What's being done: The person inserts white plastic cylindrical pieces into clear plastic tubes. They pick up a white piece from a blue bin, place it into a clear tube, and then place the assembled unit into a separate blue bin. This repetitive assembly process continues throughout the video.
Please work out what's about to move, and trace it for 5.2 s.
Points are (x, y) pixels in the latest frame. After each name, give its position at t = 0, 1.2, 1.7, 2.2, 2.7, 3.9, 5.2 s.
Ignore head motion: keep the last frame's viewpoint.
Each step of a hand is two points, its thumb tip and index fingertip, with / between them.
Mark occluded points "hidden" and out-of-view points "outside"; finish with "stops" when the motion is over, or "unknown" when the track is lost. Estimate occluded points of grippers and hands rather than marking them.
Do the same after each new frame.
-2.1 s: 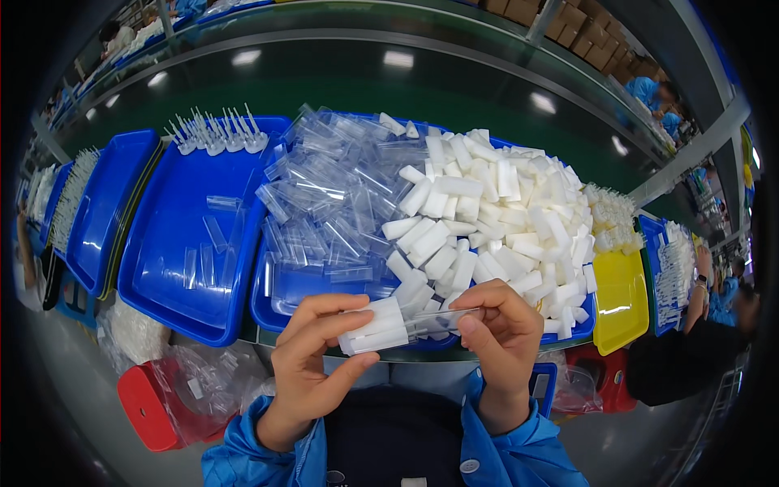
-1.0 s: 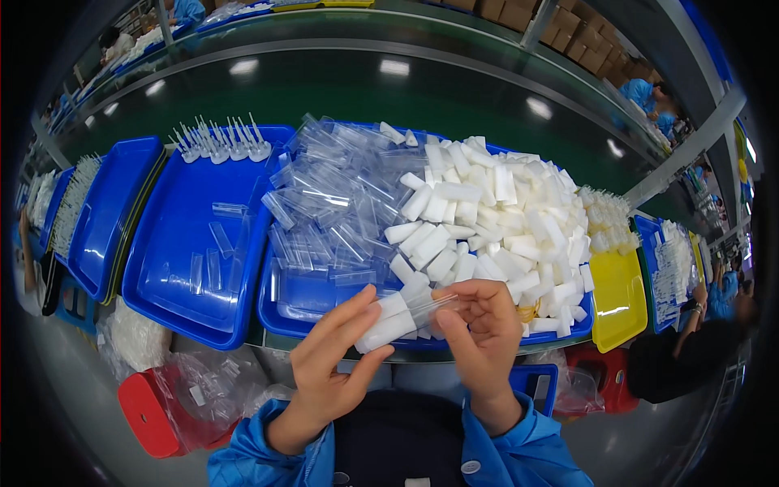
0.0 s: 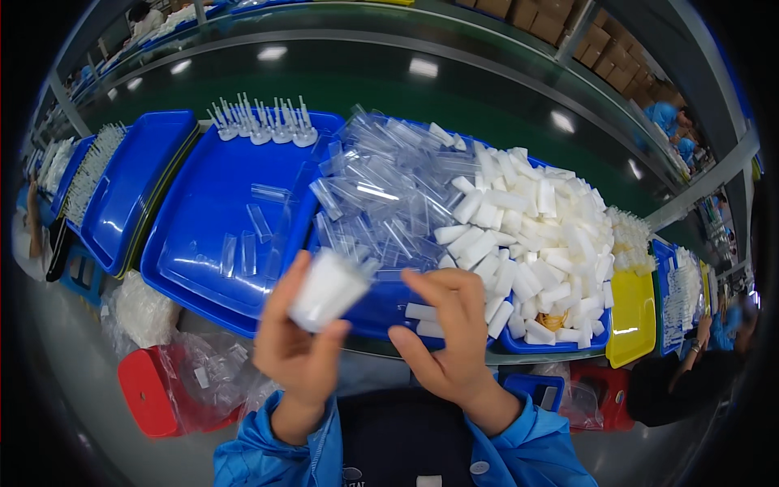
pronged holder filled with white pieces: (329, 290) (413, 314) (424, 319) (431, 322) (439, 329) (310, 281) (437, 319)
clear plastic tube: hidden (495, 285) (494, 307) (485, 317) (478, 313) hidden hidden
left hand: (340, 320)/(296, 272) (414, 345)/(404, 297) (423, 348)/(422, 305) (429, 350)/(431, 308) (431, 356)/(441, 321) (296, 303)/(277, 258) (429, 351)/(425, 306)
right hand: (388, 330)/(404, 283) (496, 306)/(505, 277) (510, 313)/(505, 289) (502, 321)/(499, 297) (493, 322)/(501, 281) (394, 269)/(415, 239) (530, 309)/(531, 290)

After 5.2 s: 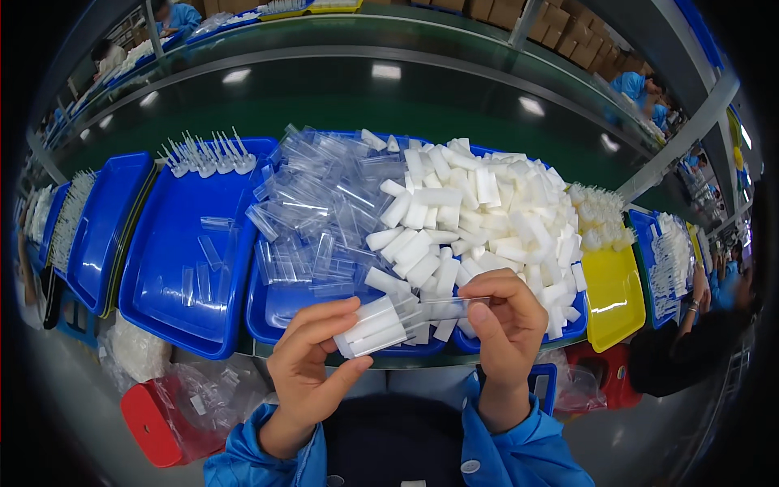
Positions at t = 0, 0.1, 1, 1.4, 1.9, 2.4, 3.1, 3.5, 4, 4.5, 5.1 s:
pronged holder filled with white pieces: (370, 328) (374, 326) (372, 327) (386, 329) (404, 317) (390, 316) (384, 311) (392, 323) (349, 369) (434, 366) (632, 245)
yellow rubber band: hidden hidden hidden hidden hidden hidden (554, 232) (509, 289) (413, 381) (439, 361) hidden
clear plastic tube: (453, 308) (446, 313) (426, 318) (426, 313) hidden hidden hidden hidden hidden hidden hidden
left hand: (369, 359)/(354, 316) (371, 359)/(357, 315) (375, 356)/(379, 324) (379, 353)/(378, 319) (396, 346)/(376, 307) (366, 344)/(354, 302) (366, 345)/(343, 296) (385, 354)/(371, 303) (315, 364)/(353, 322) (418, 382)/(427, 353) unknown
right hand: (471, 309)/(469, 289) (465, 314)/(462, 294) (456, 321)/(452, 305) (431, 324)/(446, 281) (381, 351)/(427, 297) (530, 319)/(534, 310) (560, 243)/(564, 243) (473, 336)/(471, 280) (494, 397)/(478, 400) (426, 381)/(448, 339) (627, 245)/(638, 252)

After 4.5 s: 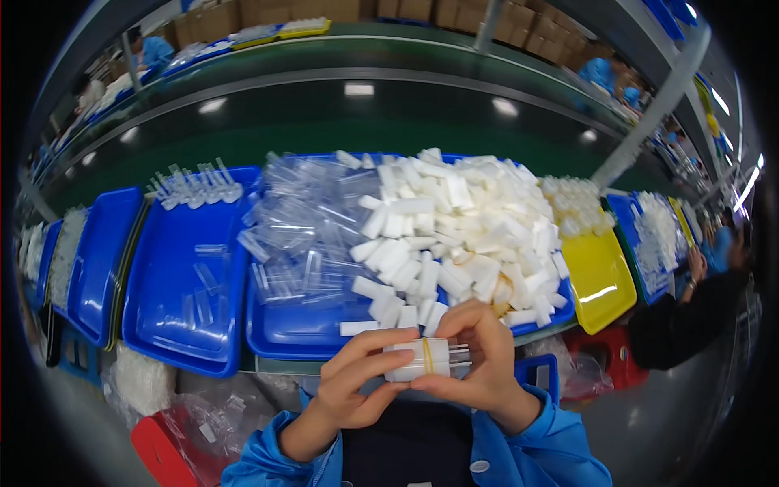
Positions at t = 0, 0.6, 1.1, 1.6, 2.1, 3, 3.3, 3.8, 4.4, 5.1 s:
pronged holder filled with white pieces: (420, 360) (609, 225) (616, 230) (610, 229) (600, 226) stops
white pronged plastic holder: hidden hidden hidden (158, 201) (158, 203) (352, 336) (398, 346) (303, 139) (311, 195) (283, 157)
white plastic piece: hidden hidden hidden hidden hidden (495, 292) (471, 316) (423, 307) (397, 321) (385, 333)
left hand: (411, 380)/(414, 351) outside (278, 303)/(279, 242) (174, 208)/(156, 198) (169, 208)/(155, 205) (365, 372)/(339, 329) (395, 366)/(376, 325) (306, 156)/(292, 144) (311, 205)/(300, 195) (285, 158)/(274, 164)
right hand: (417, 378)/(432, 336) (606, 225)/(617, 230) (617, 237)/(629, 228) (530, 200)/(527, 183) (460, 209)/(450, 189) (508, 294)/(514, 276) (488, 318)/(498, 304) (441, 309)/(442, 293) (389, 328)/(388, 312) (390, 335)/(390, 321)

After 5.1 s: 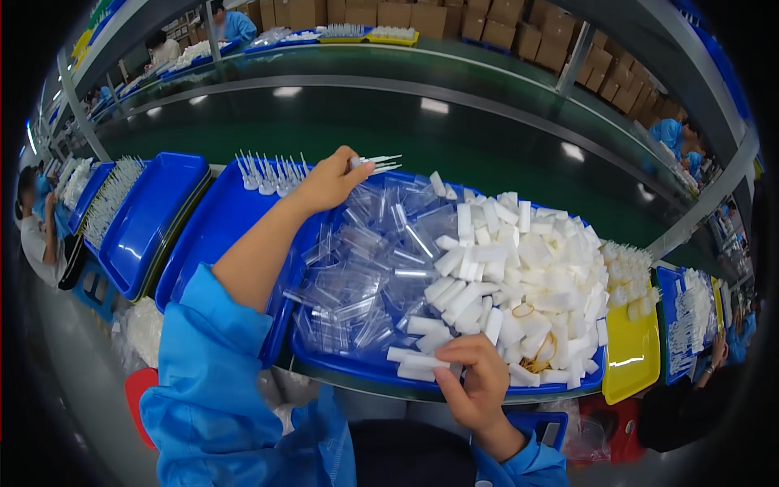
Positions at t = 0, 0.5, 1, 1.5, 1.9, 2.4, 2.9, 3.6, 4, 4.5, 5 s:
white pronged plastic holder: (371, 164) (402, 288) (439, 374) (439, 377) (440, 376) (455, 382) (406, 367) (317, 328) (352, 341) (403, 350) (417, 360)
white plastic piece: (436, 364) (505, 363) (509, 371) (502, 373) (505, 370) (478, 380) (415, 367) (318, 333) (351, 347) (410, 356) hidden
white plastic piece: hidden hidden hidden hidden hidden hidden hidden hidden hidden (508, 328) (474, 354)
left hand: (374, 166)/(360, 168) (403, 309)/(410, 247) (423, 394)/(424, 346) (425, 396)/(424, 354) (423, 396)/(423, 350) (437, 402)/(439, 358) (403, 390)/(377, 342) (290, 348)/(283, 309) (330, 360)/(316, 315) (393, 375)/(374, 337) (402, 382)/(391, 340)
right hand: (440, 367)/(444, 354) (512, 372)/(524, 359) (517, 379)/(529, 363) (512, 380)/(523, 364) (513, 378)/(523, 363) (490, 389)/(499, 372) (473, 377)/(477, 361) (406, 308)/(406, 268) (496, 327)/(500, 299) (505, 334)/(516, 312) (489, 363)/(490, 351)

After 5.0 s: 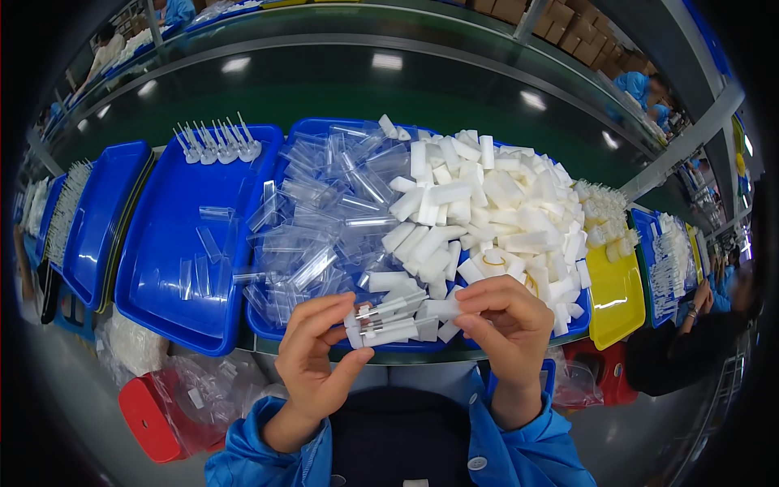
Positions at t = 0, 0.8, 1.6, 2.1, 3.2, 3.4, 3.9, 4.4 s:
white pronged plastic holder: (382, 323) (393, 331) (406, 346) (384, 333) (395, 333) (406, 337) (355, 311) (362, 319)
white plastic piece: (446, 308) (454, 321) (418, 342) hidden hidden hidden hidden hidden
white plastic piece: hidden hidden hidden hidden (442, 321) (430, 330) (360, 306) hidden
left hand: (371, 349)/(350, 303) (383, 359)/(365, 314) (393, 364)/(383, 322) (372, 356)/(357, 314) (385, 360)/(367, 312) (396, 366)/(380, 316) (345, 341)/(319, 292) (351, 349)/(326, 296)
right hand: (464, 316)/(463, 303) (471, 329)/(468, 305) (444, 343)/(440, 330) (463, 248)/(443, 226) (462, 325)/(463, 306) (449, 338)/(447, 320) (477, 321)/(451, 311) (456, 309)/(453, 301)

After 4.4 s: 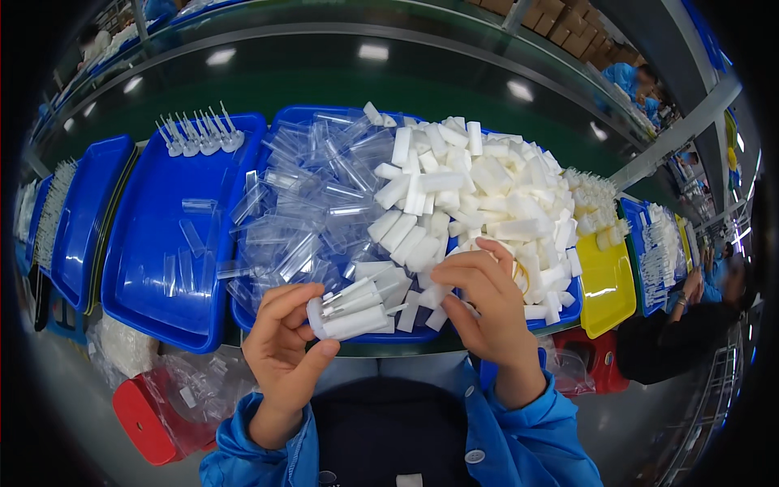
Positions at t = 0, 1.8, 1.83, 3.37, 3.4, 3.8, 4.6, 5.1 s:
white pronged plastic holder: (348, 312) (405, 343) (408, 345) (392, 321) (392, 321) (409, 330) (266, 299) (335, 315)
white plastic piece: (436, 293) (414, 340) (416, 342) hidden hidden hidden hidden hidden
white plastic piece: hidden hidden hidden (441, 312) (439, 312) (415, 325) hidden hidden
left hand: (338, 343)/(310, 288) (394, 368)/(389, 318) (395, 367)/(390, 318) (373, 352)/(360, 304) (372, 353)/(361, 304) (395, 362)/(386, 311) (261, 335)/(231, 285) (335, 353)/(306, 300)
right hand: (445, 299)/(442, 290) (426, 356)/(423, 346) (426, 357)/(423, 348) (457, 321)/(457, 305) (457, 321)/(457, 304) (441, 335)/(435, 320) (374, 231)/(366, 205) (444, 278)/(454, 244)

